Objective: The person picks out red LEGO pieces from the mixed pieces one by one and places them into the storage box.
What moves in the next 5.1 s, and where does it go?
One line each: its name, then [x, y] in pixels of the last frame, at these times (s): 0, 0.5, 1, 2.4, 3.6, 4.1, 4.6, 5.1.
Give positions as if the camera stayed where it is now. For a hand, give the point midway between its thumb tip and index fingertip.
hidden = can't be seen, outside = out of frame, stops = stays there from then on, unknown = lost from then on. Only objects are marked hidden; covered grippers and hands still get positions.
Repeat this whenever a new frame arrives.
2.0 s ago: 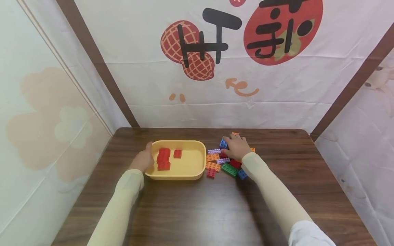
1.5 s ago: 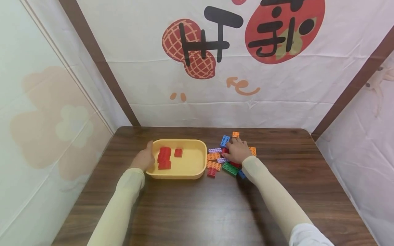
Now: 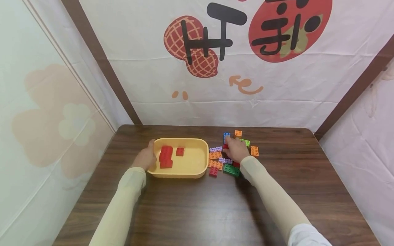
small red LEGO brick: [225, 147] [218, 139] [207, 136] [185, 152] [184, 151] [188, 151] stops
right hand: [216, 148] [209, 140] [198, 137] [177, 148] [177, 145] [181, 141] [199, 141] [218, 145]

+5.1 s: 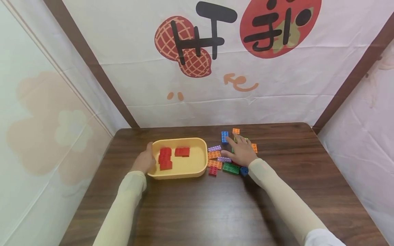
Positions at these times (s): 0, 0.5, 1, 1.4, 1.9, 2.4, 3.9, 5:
long red LEGO brick: [236, 162] [236, 162] [236, 162] [237, 162] [236, 162] [237, 157] [238, 151] [228, 144]
right hand: [216, 144] [228, 151] [231, 157] [229, 163] [229, 162] [230, 157] [225, 152] [217, 145]

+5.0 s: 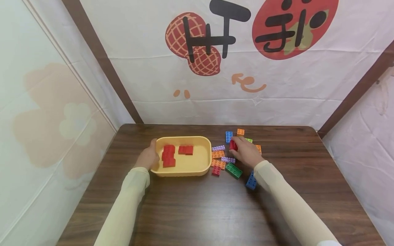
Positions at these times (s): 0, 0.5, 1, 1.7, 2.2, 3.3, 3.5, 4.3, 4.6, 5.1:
long red LEGO brick: [233, 145] [222, 141] [212, 141] [196, 146] [190, 156] [192, 165] [192, 165] [189, 160] [187, 158] [187, 157]
right hand: [222, 145] [211, 141] [200, 141] [185, 148] [180, 157] [183, 166] [184, 165] [182, 166] [181, 164] [181, 159]

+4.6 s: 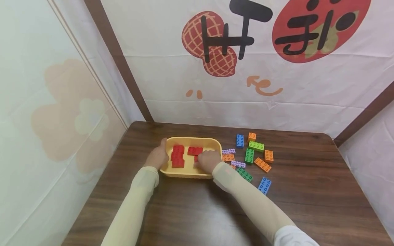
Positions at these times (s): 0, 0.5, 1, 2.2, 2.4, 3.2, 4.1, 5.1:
small red LEGO brick: [225, 175] [225, 175] [225, 175] [227, 174] [227, 174] [234, 158] [206, 148] [189, 153]
right hand: [191, 165] [191, 161] [196, 147] [216, 164] [216, 171] [222, 157] [195, 150] [179, 155]

